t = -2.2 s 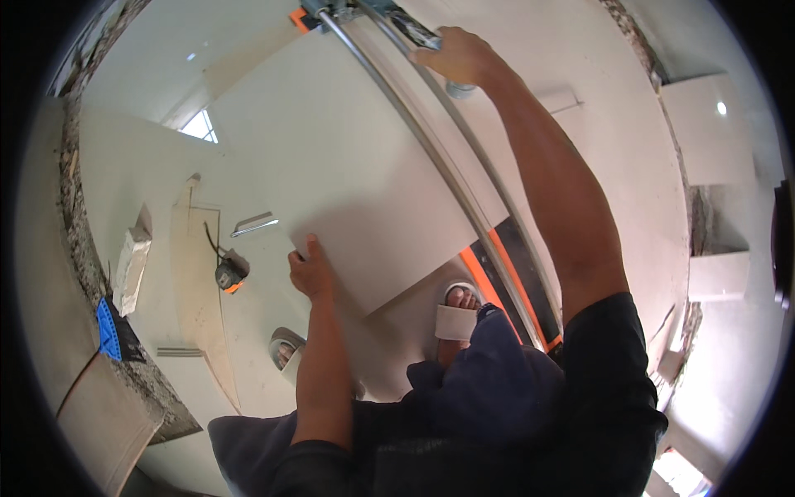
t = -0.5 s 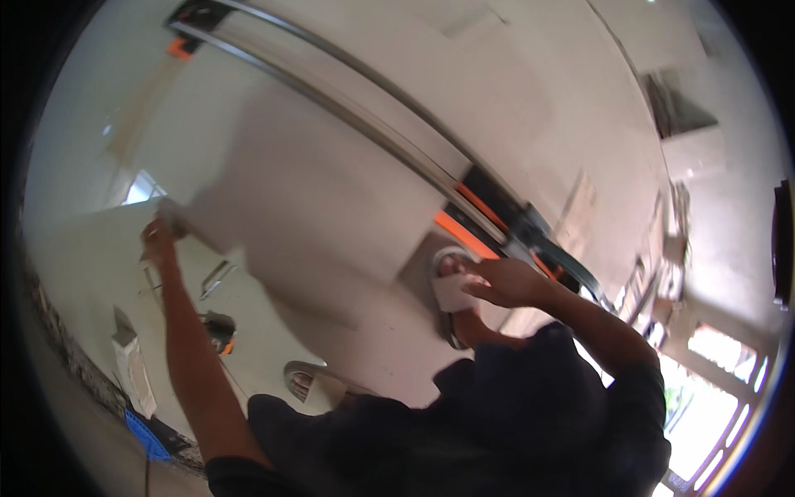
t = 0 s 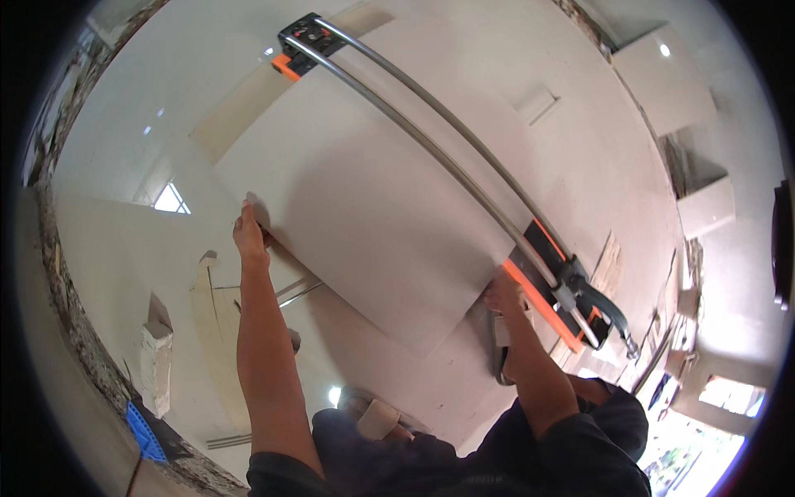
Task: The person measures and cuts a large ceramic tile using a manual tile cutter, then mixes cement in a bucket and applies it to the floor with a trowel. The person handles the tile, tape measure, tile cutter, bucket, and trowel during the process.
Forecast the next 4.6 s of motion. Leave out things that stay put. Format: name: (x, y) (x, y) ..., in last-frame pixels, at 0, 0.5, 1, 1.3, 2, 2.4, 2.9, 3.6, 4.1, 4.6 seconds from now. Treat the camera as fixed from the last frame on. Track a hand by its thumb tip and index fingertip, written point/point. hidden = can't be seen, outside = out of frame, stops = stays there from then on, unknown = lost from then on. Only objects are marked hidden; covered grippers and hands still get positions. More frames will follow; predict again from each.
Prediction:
large beige ceramic tile: (360, 211) (356, 224) (274, 395) (317, 482) (708, 407) (716, 359) (727, 329) (739, 237) (736, 177) (702, 161)
left hand: (245, 201)/(254, 208) (237, 219)/(243, 220) (114, 443)/(105, 419) unknown
right hand: (497, 265)/(489, 287) (493, 271)/(469, 279) (521, 393)/(498, 414) outside unknown

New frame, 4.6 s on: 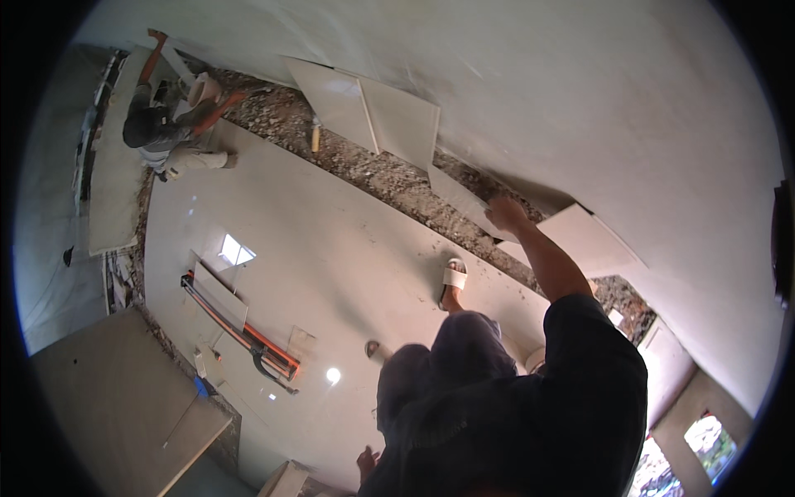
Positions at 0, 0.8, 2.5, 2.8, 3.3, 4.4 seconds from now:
large beige ceramic tile: (470, 204) (480, 176) stops
left hand: (366, 446)/(371, 450) (364, 443)/(368, 449) (269, 299)/(269, 299) (317, 317)/(315, 311) (326, 293)/(322, 291) (510, 336)/(499, 326)
right hand: (488, 212)/(493, 211) (508, 172)/(520, 159) (419, 420)/(419, 417) (455, 437)/(453, 435) (448, 438)/(442, 436) (538, 442)/(533, 438)

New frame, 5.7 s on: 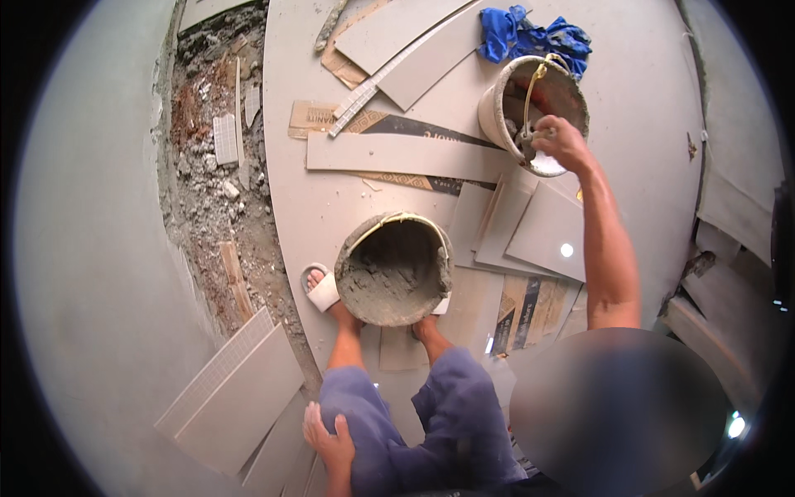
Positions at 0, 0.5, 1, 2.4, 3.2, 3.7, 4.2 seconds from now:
cement bucket with yellow handle: (394, 268) (395, 267) (396, 275) (251, 280) (260, 281) (245, 288) (237, 298)
wooden-handled trowel: (542, 147) (612, 249) (408, 279) (246, 289) stops
long wooden plank: (236, 281) (236, 281) (236, 281) (236, 281) (195, 255) (160, 143) (186, 352)
left hand: (341, 420)/(317, 407) (387, 234)/(362, 215) (377, 251)/(358, 251) (265, 333)/(284, 324) (271, 338)/(281, 323) (249, 342)/(260, 322) (252, 377)/(230, 368)
right hand: (541, 141)/(542, 126) (667, 288)/(667, 275) (430, 299)/(434, 282) (226, 252)/(222, 244) (173, 128)/(169, 129) unknown

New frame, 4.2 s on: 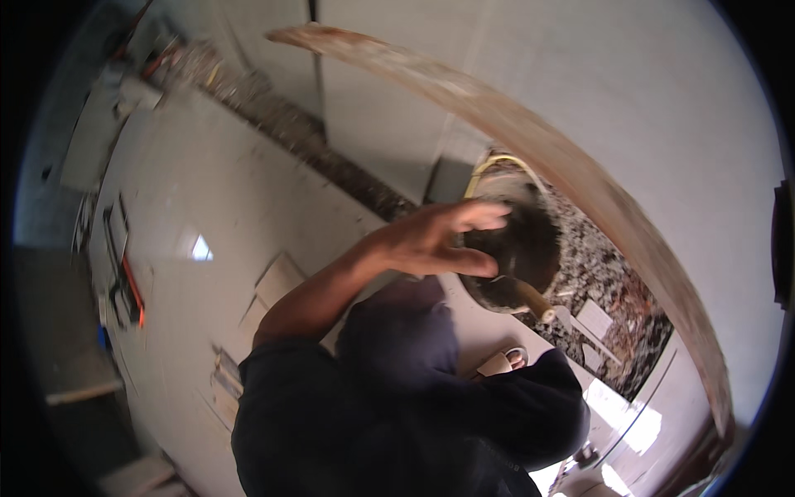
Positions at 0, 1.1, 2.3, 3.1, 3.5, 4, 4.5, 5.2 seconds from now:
cement bucket with yellow handle: (509, 236) (509, 236) (526, 240) (528, 241) (540, 259) (544, 258) (542, 260) (547, 272)
wooden-handled trowel: (512, 283) (536, 270) (534, 277) (557, 285) (519, 290) (568, 303) (539, 296) (535, 303)
long wooden plank: (559, 155) (224, 232) stops
left hand: (479, 279)/(496, 207) (272, 241)/(258, 244) (515, 177)/(504, 179) (528, 172)/(511, 173) (543, 191)/(525, 188) (548, 183)/(534, 182) (550, 188)/(537, 181) (555, 210)/(545, 204)
right hand: (715, 427)/(723, 421) (548, 306)/(559, 302) (534, 316)/(532, 293) (561, 320)/(559, 300) (520, 323)/(522, 308) (568, 333)/(573, 324) (528, 324)/(535, 317) (518, 325)/(521, 322)

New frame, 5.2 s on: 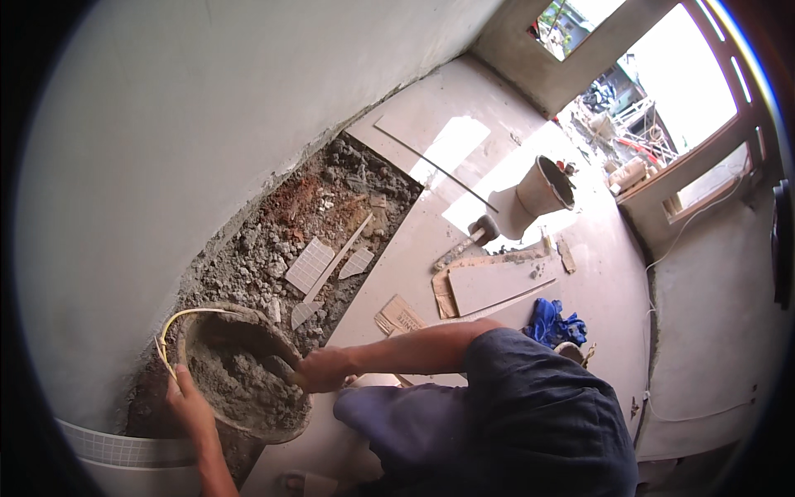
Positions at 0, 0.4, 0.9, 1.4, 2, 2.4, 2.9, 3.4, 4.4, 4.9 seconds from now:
cement bucket with yellow handle: (244, 373) (231, 381) (222, 375) (226, 376) (241, 378) (235, 382) (241, 386) (244, 365) (232, 372) (237, 365)
wooden-handled trowel: (283, 369) (275, 402) (188, 342) (248, 350) (284, 342) (293, 395) (292, 400) (302, 373) (324, 295) (239, 326)
left hand: (177, 368)/(177, 365) (168, 364)/(171, 360) (158, 317)/(165, 319) (163, 317)/(165, 322) (186, 330)/(193, 353) (170, 373)/(187, 389) (180, 397)/(198, 408) (178, 355)/(190, 365) (154, 352)/(162, 363) (166, 335)/(175, 343)
right hand: (308, 392)/(306, 382) (292, 409)/(299, 401) (222, 325)/(202, 322) (291, 343)/(267, 341) (313, 345)/(309, 333) (318, 397)/(307, 382) (313, 402)/(307, 393) (329, 376)/(324, 364) (348, 304)/(352, 295) (275, 340)/(267, 325)

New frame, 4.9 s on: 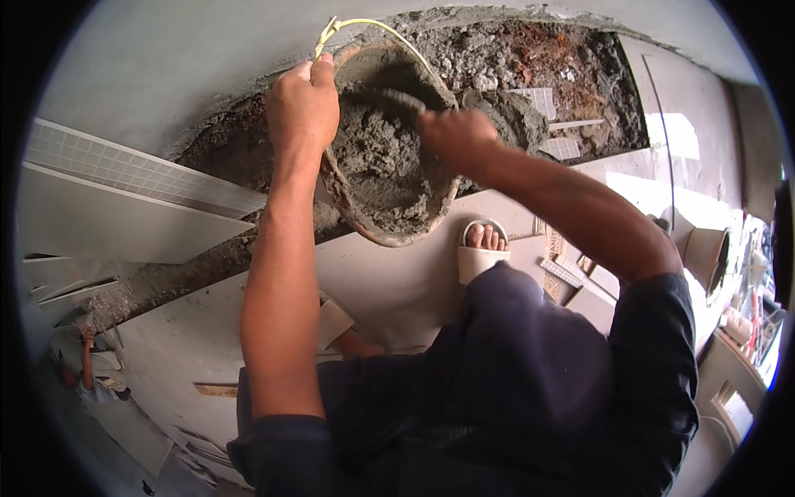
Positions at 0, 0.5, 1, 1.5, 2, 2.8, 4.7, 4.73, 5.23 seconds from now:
cement bucket with yellow handle: (388, 143) (389, 152) (359, 172) (360, 149) (370, 138) (387, 147) (380, 155) (380, 158) (377, 163)
wooden-handled trowel: (412, 107) (447, 110) (392, 229) (504, 154) (540, 100) (407, 92) (433, 188) (432, 194) (394, 223)
left hand: (323, 57)/(324, 76) (354, 63)/(349, 78) (265, 134)/(273, 142) (259, 99)/(264, 109) (281, 80)/(284, 97) (311, 75)/(316, 83) (310, 111)/(320, 120) (305, 113)/(315, 120) (279, 138)/(285, 135)
right hand: (443, 148)/(445, 128) (471, 142)/(470, 127) (415, 257)/(412, 239) (535, 206)/(526, 195) (553, 159)/(555, 138) (442, 129)/(448, 128) (455, 221)/(457, 208) (453, 226)/(454, 212) (409, 245)/(409, 225)

